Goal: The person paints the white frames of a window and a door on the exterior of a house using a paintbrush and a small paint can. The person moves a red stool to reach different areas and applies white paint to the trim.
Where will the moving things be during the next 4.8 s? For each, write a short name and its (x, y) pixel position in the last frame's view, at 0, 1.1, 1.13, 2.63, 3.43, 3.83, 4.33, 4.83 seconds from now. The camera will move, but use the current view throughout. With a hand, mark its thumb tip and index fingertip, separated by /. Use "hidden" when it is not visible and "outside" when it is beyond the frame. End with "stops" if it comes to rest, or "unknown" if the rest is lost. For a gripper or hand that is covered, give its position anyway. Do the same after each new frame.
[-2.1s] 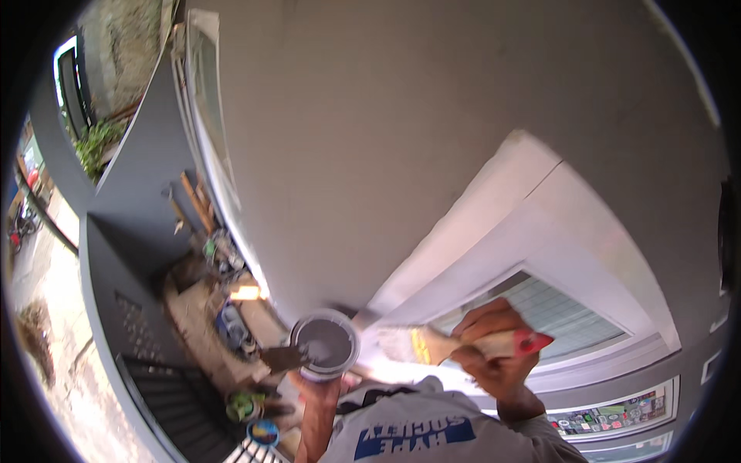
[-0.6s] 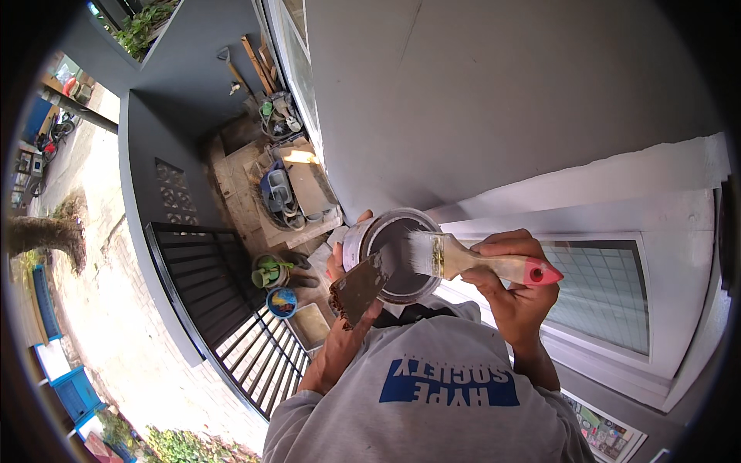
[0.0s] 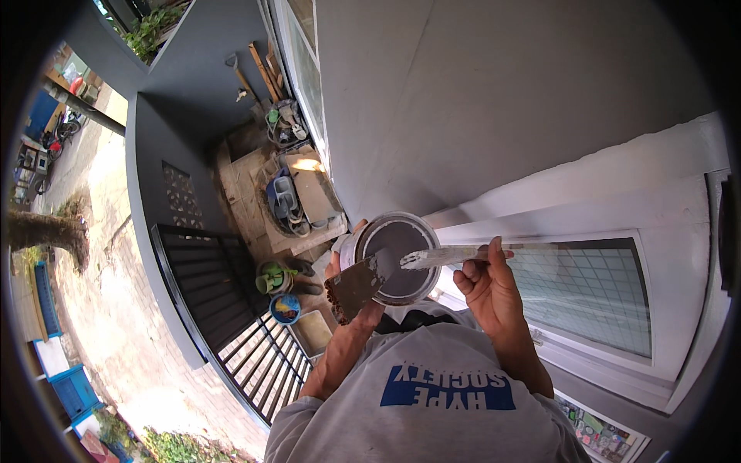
wooden paintbrush with red tip: (454, 255) (473, 306) (475, 307) hidden hidden hidden hidden hidden
small paint can with stir stick: (394, 258) (403, 257) (404, 256) (400, 210) stops
left hand: (329, 255)/(364, 233) (346, 258)/(400, 242) (347, 257)/(401, 241) (372, 229)/(400, 219) (372, 229)/(399, 221) (369, 232)/(395, 224) (367, 234)/(392, 225) (362, 235)/(387, 228)
right hand: (501, 242)/(482, 249) (449, 334)/(452, 350) (449, 333)/(452, 350) unknown

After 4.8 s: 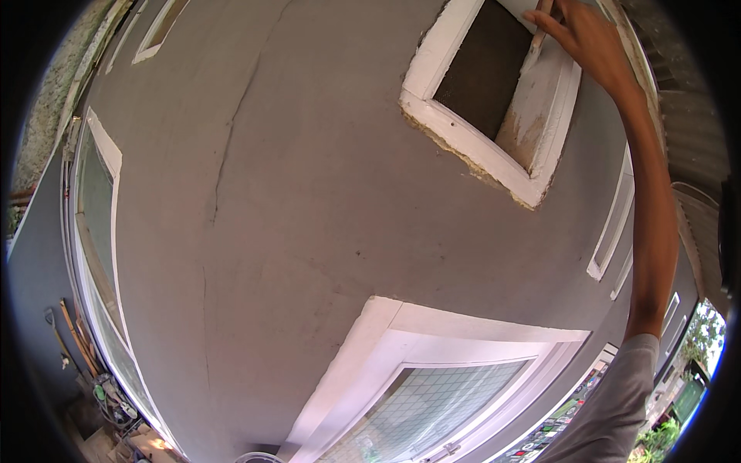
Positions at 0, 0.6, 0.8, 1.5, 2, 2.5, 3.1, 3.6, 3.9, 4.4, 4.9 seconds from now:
wooden paintbrush with red tip: (540, 32) (525, 68) (523, 74) (541, 89) (537, 85) (584, 91) (596, 84) (577, 102) (605, 117) (608, 124) (571, 95)
right hand: (526, 13)/(559, 16) (507, 64)/(531, 51) (507, 62)/(529, 58) (521, 84)/(537, 75) (538, 90)/(535, 85) (588, 103)/(577, 89) (607, 100)/(594, 86) (589, 121)/(581, 101) (622, 138)/(606, 113) (619, 159)/(606, 134) (583, 114)/(572, 98)

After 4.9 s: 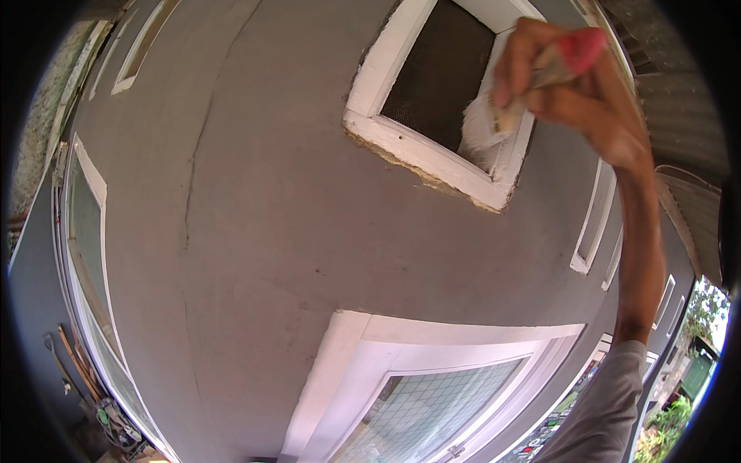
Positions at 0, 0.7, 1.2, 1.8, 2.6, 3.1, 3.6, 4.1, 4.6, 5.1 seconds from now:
wooden paintbrush with red tip: (526, 93) (536, 52) (525, 49) (505, 48) (522, 11) (501, 51) (490, 51) (504, 23) (493, 42) (517, 3)
right hand: (540, 111)/(528, 96) (536, 52)/(531, 46) (508, 47)/(517, 48) (489, 43)/(500, 43) outside (485, 26)/(506, 36) (480, 51)/(499, 29) (488, 22)/(518, 11) (475, 30)/(499, 28) (512, 12)/(515, 3)

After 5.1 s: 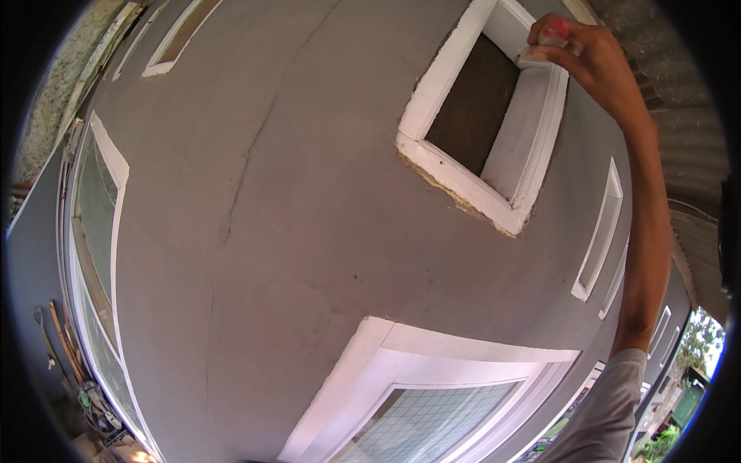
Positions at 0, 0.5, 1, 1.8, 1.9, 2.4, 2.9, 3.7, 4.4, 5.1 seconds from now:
wooden paintbrush with red tip: (546, 44) (532, 102) (541, 73) (644, 131) (661, 191) (623, 238) (617, 238) (597, 272) stops
right hand: (542, 53)/(545, 43) (522, 96)/(527, 90) (533, 85)/(539, 75) (663, 128)/(660, 127) (672, 180)/(670, 177) (628, 231)/(627, 230) (618, 231)/(620, 231) (600, 268)/(602, 269) (603, 262)/(604, 263) (600, 263)/(601, 262)

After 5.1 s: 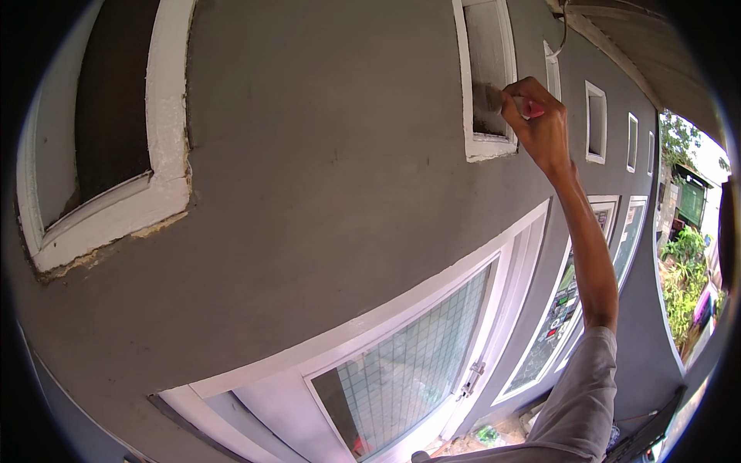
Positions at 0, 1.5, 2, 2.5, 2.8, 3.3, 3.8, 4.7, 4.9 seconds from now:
wooden paintbrush with red tip: (505, 101) (477, 37) (476, 27) (507, 16) (496, 2) (495, 3) (501, 11) (504, 87) (508, 86)
right hand: (506, 94)/(508, 91) (485, 40)/(480, 35) (480, 35)/(471, 26) (515, 6)/(514, 4) outside/(504, 5) outside/(504, 3) (499, 0)/(503, 6) (509, 81)/(511, 77) (511, 84)/(512, 80)

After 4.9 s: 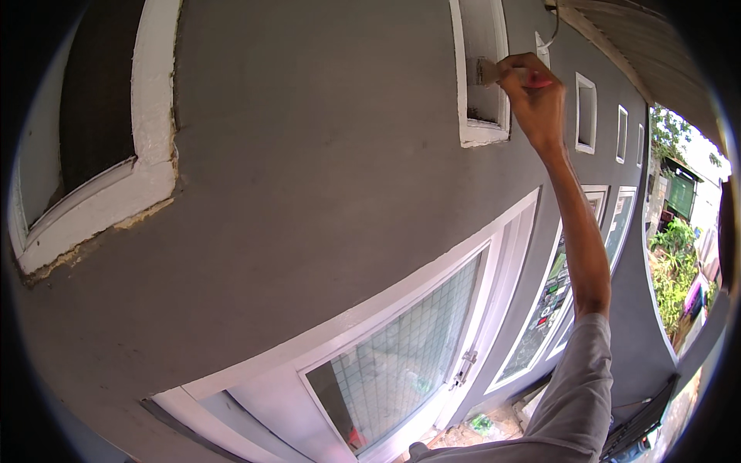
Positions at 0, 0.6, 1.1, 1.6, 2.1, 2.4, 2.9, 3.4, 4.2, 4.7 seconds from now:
wooden paintbrush with red tip: (501, 74) (492, 49) (500, 82) (500, 92) (510, 92) (519, 103) (528, 104) (530, 89) (651, 73) (478, 342)
left hand: outside outside outside outside outside outside outside outside/(311, 448) (294, 454)/(311, 430) outside
right hand: (504, 72)/(505, 68) (491, 40)/(496, 35) (499, 77)/(500, 71) (498, 84)/(501, 83) (519, 87)/(519, 85) (532, 96)/(530, 92) (534, 101)/(530, 92) (540, 80)/(535, 75) (672, 103)/(667, 88) (541, 340)/(524, 336)

